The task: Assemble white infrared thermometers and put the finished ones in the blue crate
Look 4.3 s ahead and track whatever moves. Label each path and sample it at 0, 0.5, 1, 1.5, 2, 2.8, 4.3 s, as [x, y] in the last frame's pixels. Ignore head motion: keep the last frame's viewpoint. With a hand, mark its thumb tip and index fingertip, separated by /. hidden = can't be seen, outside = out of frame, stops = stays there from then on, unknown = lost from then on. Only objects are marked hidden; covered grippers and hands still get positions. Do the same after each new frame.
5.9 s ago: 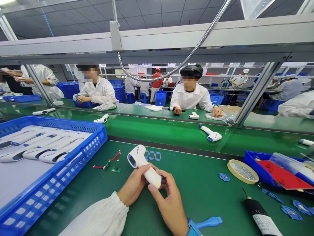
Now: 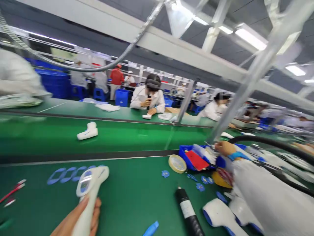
white infrared thermometer: hidden [89, 206] [87, 214] [88, 209] [89, 207] [90, 210] [91, 206]
small white wiping cloth: hidden [182, 170] [94, 227] outside outside outside outside

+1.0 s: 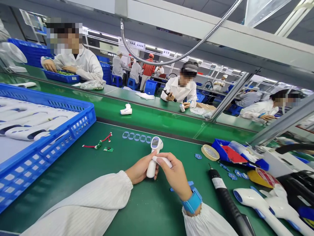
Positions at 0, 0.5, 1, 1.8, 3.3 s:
small white wiping cloth: [163, 161] [161, 170] [162, 168] [163, 172] [160, 181]
right hand: [159, 157]/[156, 158] [156, 165]/[152, 166] [157, 164]/[153, 165] [158, 166]/[154, 168] [154, 179]/[154, 182]

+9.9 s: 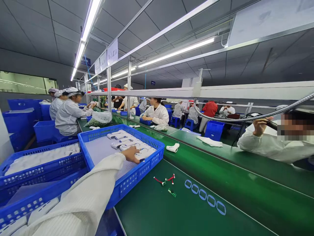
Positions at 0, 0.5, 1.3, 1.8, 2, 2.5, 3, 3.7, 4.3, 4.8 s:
white infrared thermometer: [141, 155] [218, 214] [227, 225] outside [230, 235] outside [212, 233] [210, 229] [214, 229] [214, 228]
left hand: [141, 153]/[140, 152] [193, 222]/[206, 202] [214, 201]/[210, 190] [207, 191]/[214, 195] [208, 196]/[215, 197] [214, 203]/[217, 204] [209, 192]/[216, 206] [202, 186]/[223, 214] [210, 189]/[225, 218] [213, 191]/[225, 221]

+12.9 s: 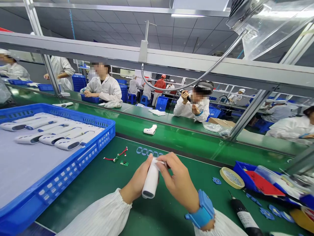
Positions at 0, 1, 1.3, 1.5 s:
white infrared thermometer: [152, 178] [147, 175] [144, 173] [144, 173]
left hand: [154, 153]/[158, 168] [149, 151]/[154, 172] [147, 150]/[155, 166] [147, 149]/[157, 160]
right hand: [159, 168]/[154, 167] [159, 156]/[156, 158] [162, 153]/[160, 155] [164, 152]/[162, 154]

